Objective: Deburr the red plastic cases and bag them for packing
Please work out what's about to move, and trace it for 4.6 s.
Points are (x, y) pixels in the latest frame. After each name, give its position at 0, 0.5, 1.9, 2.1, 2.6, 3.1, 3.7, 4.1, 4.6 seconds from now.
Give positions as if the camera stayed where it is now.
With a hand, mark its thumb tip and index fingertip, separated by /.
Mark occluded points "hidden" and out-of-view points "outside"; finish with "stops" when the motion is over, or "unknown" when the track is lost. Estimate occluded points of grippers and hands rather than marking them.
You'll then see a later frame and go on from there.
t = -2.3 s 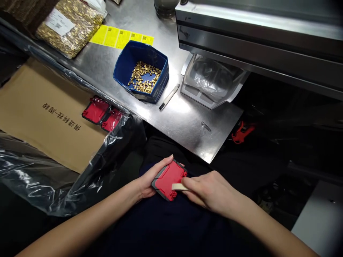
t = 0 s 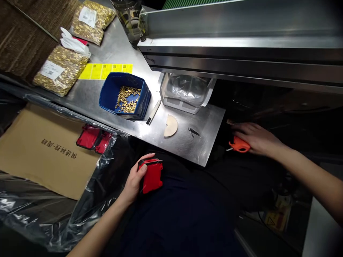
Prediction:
red and black plastic case: (152, 176) (153, 177) (154, 185) (151, 190) (156, 166) (163, 174) (171, 170) (180, 180) (195, 165)
orange air blow gun: (240, 145) (181, 186) (195, 180) (198, 174) (189, 186) (186, 179) (230, 138) (227, 130) (234, 126)
left hand: (150, 164)/(155, 155) (153, 170)/(158, 160) (151, 202)/(160, 161) (144, 194)/(157, 166) (165, 169)/(146, 152) (160, 189)/(166, 154) (167, 159)/(181, 152) (173, 161)/(197, 162) (200, 181)/(192, 142)
right hand: (243, 145)/(230, 137) (194, 188)/(195, 186) (206, 188)/(215, 189) (202, 185)/(212, 185) (204, 191)/(205, 191) (196, 187)/(200, 183) (235, 134)/(228, 129) (234, 128)/(226, 121) (204, 173)/(195, 152)

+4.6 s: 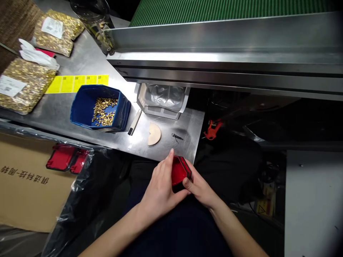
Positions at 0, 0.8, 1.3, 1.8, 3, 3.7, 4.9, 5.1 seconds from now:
red and black plastic case: (181, 172) (188, 174) (186, 150) (189, 154) (189, 154) (189, 154) (197, 153) (198, 174)
small clear plastic bag: hidden hidden hidden hidden (197, 189) (181, 177) (174, 170) (178, 167)
left hand: (186, 188)/(173, 151) (187, 173)/(189, 157) (171, 111)/(172, 115) (174, 86)/(172, 92) (190, 188)/(186, 192) (166, 177)/(168, 176) (163, 168)/(151, 183) (170, 163)/(158, 177)
right hand: (187, 181)/(179, 159) (189, 175)/(192, 159) (178, 152)/(194, 141) (213, 172)/(213, 166) (208, 189)/(201, 187) (192, 179)/(203, 189) (200, 157)/(198, 158) (202, 186)/(202, 181)

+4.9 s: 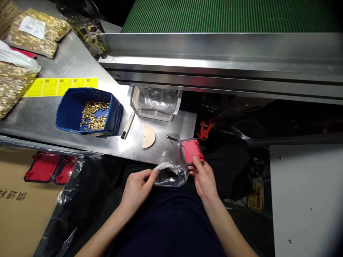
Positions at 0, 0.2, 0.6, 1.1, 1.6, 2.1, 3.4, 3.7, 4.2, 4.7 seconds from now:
red and black plastic case: (192, 153) (194, 172) (184, 180) (190, 168) (196, 164) (193, 167) (183, 174) (182, 173) (184, 168) (182, 170)
small clear plastic bag: (171, 171) (175, 167) (176, 160) (181, 154) (192, 151) (190, 158) (185, 169) (185, 170) (186, 167) (182, 169)
left hand: (159, 169)/(148, 186) (167, 164)/(155, 179) (177, 165)/(170, 175) (177, 167)/(179, 166) (184, 169)/(185, 168) (183, 169)/(184, 176) (173, 167)/(175, 164) (171, 179)/(176, 172) (173, 167)/(179, 167) (191, 187)/(191, 157)
right hand: (195, 156)/(193, 158) (199, 183)/(199, 179) (188, 190)/(189, 193) (193, 178)/(190, 174) (200, 172)/(197, 170) (196, 175)/(192, 172) (201, 161)/(195, 156) (208, 166)/(202, 161) (206, 168)/(197, 161) (191, 163)/(186, 166)

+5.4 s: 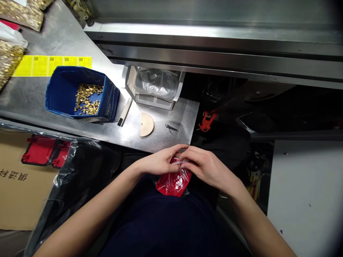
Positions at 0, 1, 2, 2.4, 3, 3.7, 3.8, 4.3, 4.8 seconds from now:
red and black plastic case: (174, 178) (184, 176) (154, 168) (176, 176) (168, 196) (169, 158) (169, 157) (159, 159) (147, 177)
small clear plastic bag: (174, 176) (185, 181) (150, 173) (174, 172) (166, 193) (168, 156) (168, 156) (158, 158) (144, 175)
left hand: (184, 170)/(192, 148) (167, 159)/(188, 174) (148, 119)/(157, 125) (211, 235)/(222, 252) (158, 158)/(172, 181) (166, 148)/(171, 144) (164, 147)/(167, 146) (154, 147)/(156, 148) (142, 182)/(140, 149)
right hand: (184, 165)/(175, 162) (188, 175)/(183, 179) (168, 179)/(170, 181) (171, 159)/(172, 161) (168, 192)/(173, 212) (173, 170)/(176, 168) (173, 169)/(175, 173) (165, 170)/(163, 172) (154, 189)/(151, 185)

